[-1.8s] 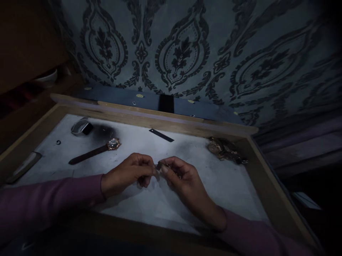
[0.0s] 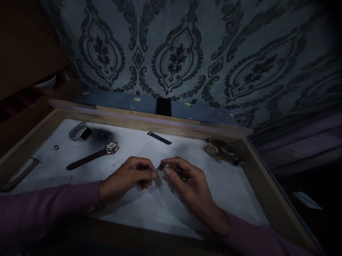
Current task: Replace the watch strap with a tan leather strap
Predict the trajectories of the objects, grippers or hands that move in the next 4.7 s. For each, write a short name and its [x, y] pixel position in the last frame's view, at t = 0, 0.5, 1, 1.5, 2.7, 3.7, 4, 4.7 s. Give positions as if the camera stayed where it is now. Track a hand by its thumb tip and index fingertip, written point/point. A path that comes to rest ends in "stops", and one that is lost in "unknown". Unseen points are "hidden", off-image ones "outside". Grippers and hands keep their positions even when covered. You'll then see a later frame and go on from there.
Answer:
short watch strap with buckle, tan on one side: [161, 168] [161, 170] [161, 171] [162, 169] [160, 171] [167, 172] [168, 169] [168, 169]
small thin metal pin tool: hidden hidden hidden hidden hidden [180, 169] [186, 166] [189, 158]
left hand: [159, 174]/[154, 179] [159, 175]/[156, 179] [160, 175]/[156, 179] [160, 175]/[157, 179] [156, 177]/[160, 173] [156, 172]/[159, 173] [158, 169]/[160, 170] [155, 168]/[157, 163]
right hand: [164, 168]/[160, 165] [162, 171]/[158, 172] [162, 172]/[158, 172] [162, 171]/[160, 168] [158, 171]/[159, 161] [172, 174]/[175, 171] [177, 169]/[181, 166] [187, 164]/[185, 156]

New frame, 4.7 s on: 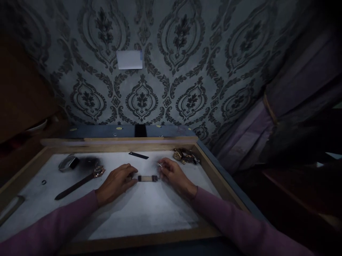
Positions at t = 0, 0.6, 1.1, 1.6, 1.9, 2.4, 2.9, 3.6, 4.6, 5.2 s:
rose-gold watch with dark brown strap: [98, 171] [98, 171] [98, 171] [98, 171] [98, 171] [97, 171] [95, 172] [128, 182] [134, 176] [138, 190]
flat black blade: [138, 155] [138, 155] [129, 158] stops
left hand: [135, 177]/[138, 174] [132, 163]/[137, 158] [125, 172]/[128, 172] [125, 193]/[130, 183] [121, 185]/[128, 178] [99, 174]/[99, 170] [99, 176]/[96, 171] [133, 181]/[129, 172] [135, 172]/[135, 172] [136, 172]/[138, 179]
right hand: [159, 169]/[158, 164] [160, 167]/[158, 162] [158, 170]/[154, 170] [153, 180]/[150, 178] [152, 179]/[150, 177] [153, 175]/[151, 171] [154, 176]/[153, 175] [126, 191]/[134, 196] [123, 186]/[128, 189] [129, 187]/[128, 186]

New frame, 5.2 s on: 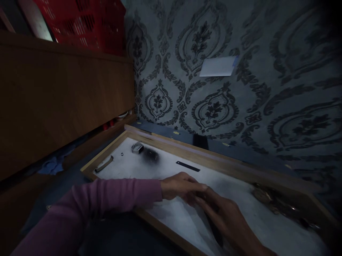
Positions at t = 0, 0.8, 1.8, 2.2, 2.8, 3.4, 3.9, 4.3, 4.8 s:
rose-gold watch with dark brown strap: [206, 208] [201, 185] [205, 189] [207, 191] [208, 188] [209, 192] [212, 194] [215, 192] [211, 187]
left hand: [211, 188]/[206, 195] [200, 177]/[201, 189] [203, 181]/[204, 193] [204, 180]/[202, 197] [205, 190]/[205, 184] [205, 198]/[204, 190] [207, 199]/[202, 196] [207, 193]/[205, 192] [210, 192]/[206, 193]
right hand: [196, 198]/[191, 196] [205, 188]/[208, 190] [214, 184]/[216, 201] [206, 192]/[210, 197] [211, 190]/[205, 183] [211, 189]/[207, 183] [212, 188]/[209, 195] [216, 188]/[211, 190] [213, 188]/[213, 189]

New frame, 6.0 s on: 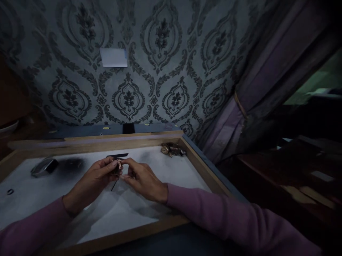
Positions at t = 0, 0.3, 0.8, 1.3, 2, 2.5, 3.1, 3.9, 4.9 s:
rose-gold watch with dark brown strap: [118, 167] [110, 161] [117, 169] [118, 173] [113, 174] stops
small thin metal pin tool: hidden [131, 169] [124, 166] [125, 167] [122, 171] [122, 172] [122, 173] [121, 172] [122, 176]
left hand: [120, 161]/[120, 164] [117, 157]/[111, 159] [124, 171]/[120, 174] [125, 177]/[122, 180] [120, 178]/[117, 177] [119, 178]/[116, 177] [119, 180]/[116, 180] [118, 178]/[116, 177] [119, 179]/[117, 180]
right hand: [121, 177]/[117, 165] [131, 174]/[127, 175] [125, 166]/[120, 171] [125, 167]/[122, 172] [123, 170]/[121, 180] [122, 171]/[127, 182] [122, 174]/[125, 185] [121, 174]/[125, 184] [123, 177]/[124, 190]

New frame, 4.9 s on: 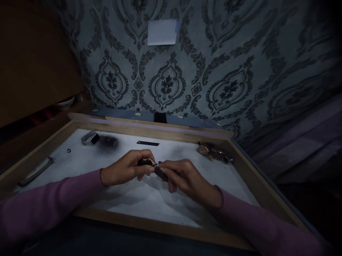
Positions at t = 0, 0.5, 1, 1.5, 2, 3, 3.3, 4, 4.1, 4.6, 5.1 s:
left hand: [157, 169]/[153, 169] [158, 167]/[153, 167] [157, 168]/[153, 168] [156, 171]/[152, 170] [156, 169]/[153, 169] [154, 168]/[150, 171] [154, 167]/[151, 170] [155, 175]/[150, 174] [156, 174]/[149, 175] stops
right hand: [159, 168]/[159, 181] [159, 165]/[161, 181] [159, 166]/[161, 180] [159, 167]/[160, 181] [159, 166]/[163, 180] [156, 168]/[158, 174] [157, 166]/[162, 179] [159, 167]/[168, 180] [159, 168]/[168, 180] [160, 168]/[165, 181] [160, 169]/[168, 183]

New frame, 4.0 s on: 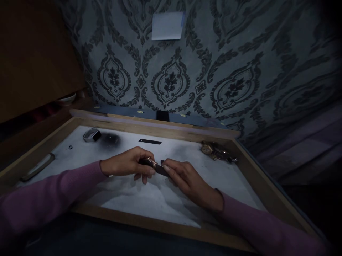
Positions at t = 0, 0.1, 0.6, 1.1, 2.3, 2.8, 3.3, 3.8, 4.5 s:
rose-gold watch with dark brown strap: [150, 163] [150, 163] [151, 162] [151, 164] [154, 164] [159, 163] [153, 170] [154, 171] [159, 176]
small thin metal pin tool: hidden hidden [161, 165] [161, 166] [162, 163] [162, 162] [163, 172] [163, 173] hidden
left hand: [158, 174]/[153, 173] [159, 173]/[152, 174] [161, 172]/[153, 174] [159, 173]/[153, 176] [160, 170]/[155, 173] [159, 167]/[156, 170] [163, 181]/[154, 180] [163, 181]/[154, 181] [163, 180]/[158, 179]
right hand: [162, 166]/[171, 180] [163, 166]/[171, 180] [164, 167]/[168, 180] [163, 168]/[171, 182] [163, 166]/[172, 179] [164, 164]/[171, 178] [166, 171]/[172, 187] [168, 174]/[178, 188] [170, 170]/[175, 186]

